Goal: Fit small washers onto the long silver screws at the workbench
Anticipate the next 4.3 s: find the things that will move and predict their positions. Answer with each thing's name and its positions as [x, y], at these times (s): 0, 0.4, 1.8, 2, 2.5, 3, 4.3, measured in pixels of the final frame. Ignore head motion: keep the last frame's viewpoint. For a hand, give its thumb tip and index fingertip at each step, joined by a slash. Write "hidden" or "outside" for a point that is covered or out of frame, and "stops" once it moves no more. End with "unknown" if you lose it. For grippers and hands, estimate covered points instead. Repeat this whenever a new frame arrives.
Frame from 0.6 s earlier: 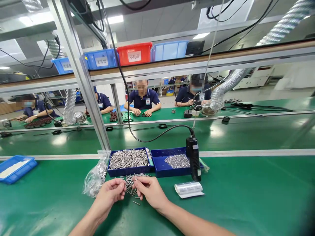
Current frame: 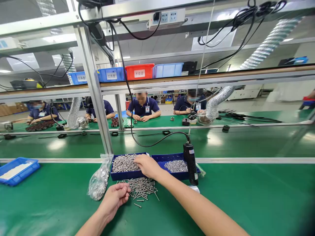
left hand: [129, 188]/[129, 186] [127, 188]/[128, 185] [128, 183]/[129, 181] [127, 182]/[127, 179] [129, 185]/[127, 183] [131, 188]/[129, 182] [124, 182]/[123, 178]
right hand: [138, 165]/[133, 165] [137, 166]/[133, 167] [130, 189]/[129, 180] [131, 182]/[129, 179] [143, 184]/[142, 188] [140, 165]/[140, 168] [126, 179]/[127, 177]

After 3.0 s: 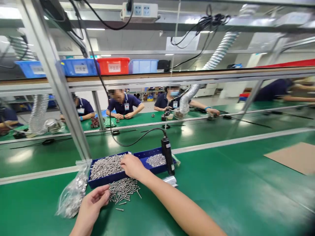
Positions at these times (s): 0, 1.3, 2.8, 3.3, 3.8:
clear plastic bag of washers: [73, 196] [73, 196] hidden [81, 190] hidden
left hand: [112, 193]/[111, 187] [103, 188]/[103, 184] unknown
right hand: [123, 166]/[122, 169] [105, 185]/[108, 181] [116, 168]/[115, 171] [113, 165]/[112, 161] [116, 162]/[115, 166]

